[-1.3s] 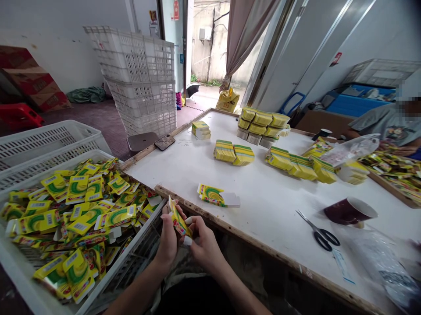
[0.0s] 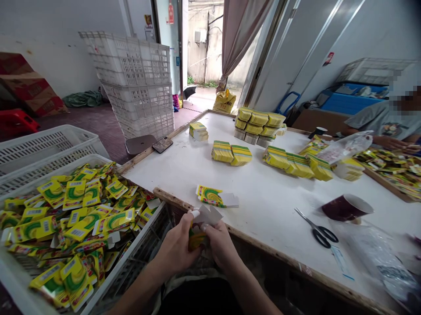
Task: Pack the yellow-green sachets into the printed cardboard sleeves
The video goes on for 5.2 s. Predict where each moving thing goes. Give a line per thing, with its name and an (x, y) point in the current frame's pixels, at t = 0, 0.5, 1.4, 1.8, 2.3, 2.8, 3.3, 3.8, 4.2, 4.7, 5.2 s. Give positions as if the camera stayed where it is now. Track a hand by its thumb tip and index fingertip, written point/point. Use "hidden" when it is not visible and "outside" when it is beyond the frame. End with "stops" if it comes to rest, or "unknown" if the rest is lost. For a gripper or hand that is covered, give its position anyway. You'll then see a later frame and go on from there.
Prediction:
yellow-green printed cardboard sleeve: (199, 229) (190, 223) (189, 228) (189, 229) hidden hidden hidden hidden hidden hidden hidden
yellow-green printed cardboard sleeve: (212, 196) (212, 196) (212, 196) (212, 196) (213, 192) (210, 192) (194, 197) (173, 218) (173, 219) (166, 220) (177, 216)
left hand: (199, 243)/(197, 215) (189, 235)/(188, 211) (189, 239)/(186, 212) (190, 240)/(189, 214) (163, 207)/(145, 192) (179, 218)/(174, 204) (191, 222)/(190, 210) (160, 213)/(176, 201) (158, 215)/(177, 204) (148, 211)/(166, 202) (162, 212)/(174, 205)
right hand: (198, 223)/(192, 213) (199, 231)/(184, 217) (194, 240)/(190, 229) (192, 239)/(191, 222) (226, 202)/(221, 190) (225, 203)/(217, 191) (208, 209)/(210, 196) (189, 237)/(186, 220) (181, 242)/(189, 216) (181, 245)/(184, 221) (182, 231)/(184, 221)

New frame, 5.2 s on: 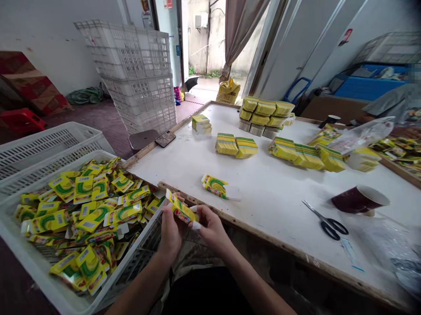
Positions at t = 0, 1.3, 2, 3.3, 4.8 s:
yellow-green printed cardboard sleeve: (182, 210) (205, 222) (197, 223) (199, 219) (195, 209)
left hand: (167, 206)/(179, 199) (208, 234)/(204, 210) (198, 229)/(199, 212) (202, 228)/(196, 207) (189, 204)/(185, 198)
right hand: (187, 224)/(189, 214) (205, 214)/(199, 202) (206, 231)/(192, 205) (203, 226)/(200, 220) (202, 221)/(204, 208)

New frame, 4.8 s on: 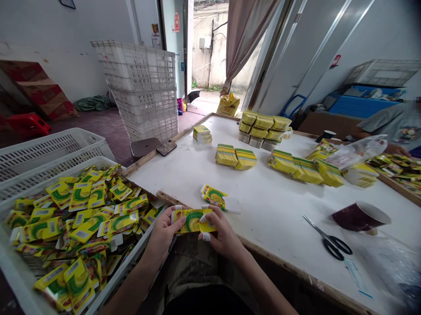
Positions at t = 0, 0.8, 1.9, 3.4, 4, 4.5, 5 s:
yellow-green printed cardboard sleeve: (193, 220) (97, 215) hidden hidden hidden hidden hidden
yellow-green printed cardboard sleeve: (216, 198) (214, 193) (149, 224) (195, 227) (193, 232) (192, 232) (191, 238)
left hand: (188, 216)/(184, 208) (112, 209)/(97, 209) (140, 210)/(155, 211) (193, 239)/(187, 213) (193, 245)/(188, 219) (189, 247)/(189, 220) (190, 251)/(192, 222)
right hand: (200, 234)/(203, 220) (226, 206)/(221, 198) (168, 246)/(164, 232) (207, 214)/(192, 215) (210, 228)/(189, 221) (204, 220)/(187, 221) (188, 234)/(186, 213)

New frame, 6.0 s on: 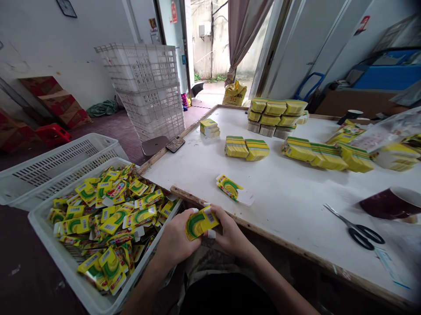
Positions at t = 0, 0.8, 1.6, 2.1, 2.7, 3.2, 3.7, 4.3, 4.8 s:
yellow-green printed cardboard sleeve: (231, 187) (225, 187) (171, 220) (168, 224) (184, 214) (188, 228) (189, 225) (194, 228) (189, 225)
left hand: (202, 233)/(198, 212) (182, 214)/(173, 202) (169, 215)/(179, 201) (161, 220)/(179, 207) (189, 216)/(192, 211) (203, 246)/(198, 213) (208, 233)/(190, 206) (202, 234)/(200, 219) (192, 234)/(194, 215)
right hand: (204, 233)/(202, 215) (240, 196)/(233, 188) (199, 228)/(198, 211) (190, 242)/(190, 222) (199, 223)/(195, 217) (200, 238)/(189, 234) (206, 217)/(192, 221) (198, 229)/(192, 215) (211, 229)/(195, 219)

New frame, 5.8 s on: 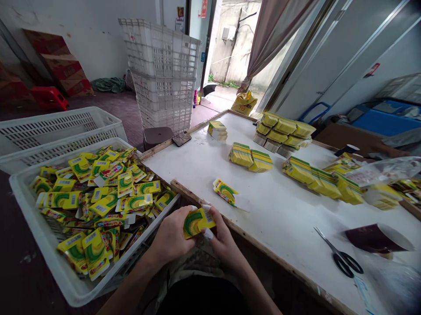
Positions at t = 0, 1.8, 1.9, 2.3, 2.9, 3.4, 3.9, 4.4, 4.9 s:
yellow-green printed cardboard sleeve: (226, 192) (185, 217) (192, 216) (194, 225) (212, 225) (208, 234) (200, 226) (200, 231) (201, 224)
left hand: (198, 231)/(197, 210) (174, 207)/(186, 207) unknown
right hand: (202, 230)/(204, 207) (183, 240)/(189, 220) (194, 228)/(194, 217) (209, 230)/(197, 226) (224, 220)/(201, 219) (207, 231)/(200, 211) (207, 237)/(198, 216) (208, 243)/(198, 238) (201, 232)/(208, 204)

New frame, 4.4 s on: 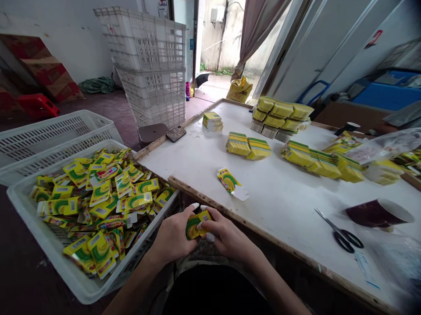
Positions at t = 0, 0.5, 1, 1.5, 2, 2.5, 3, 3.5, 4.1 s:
yellow-green printed cardboard sleeve: (230, 182) (230, 182) (226, 179) (222, 184) (181, 209) (187, 207) (194, 219) (206, 224) (198, 216)
left hand: (196, 235)/(196, 206) (193, 222)/(189, 199) (181, 205)/(171, 192) (199, 218)/(198, 207) (157, 203)/(176, 191) (183, 204)/(185, 200) (194, 229)/(186, 192) (203, 238)/(203, 213) (196, 226)/(194, 205)
right hand: (208, 235)/(197, 231) (201, 225)/(206, 197) (234, 192)/(231, 182) (234, 194)/(234, 183) (198, 230)/(201, 211) (192, 221)/(195, 210) (209, 220)/(200, 223) (205, 212)/(199, 201) (205, 224)/(198, 208)

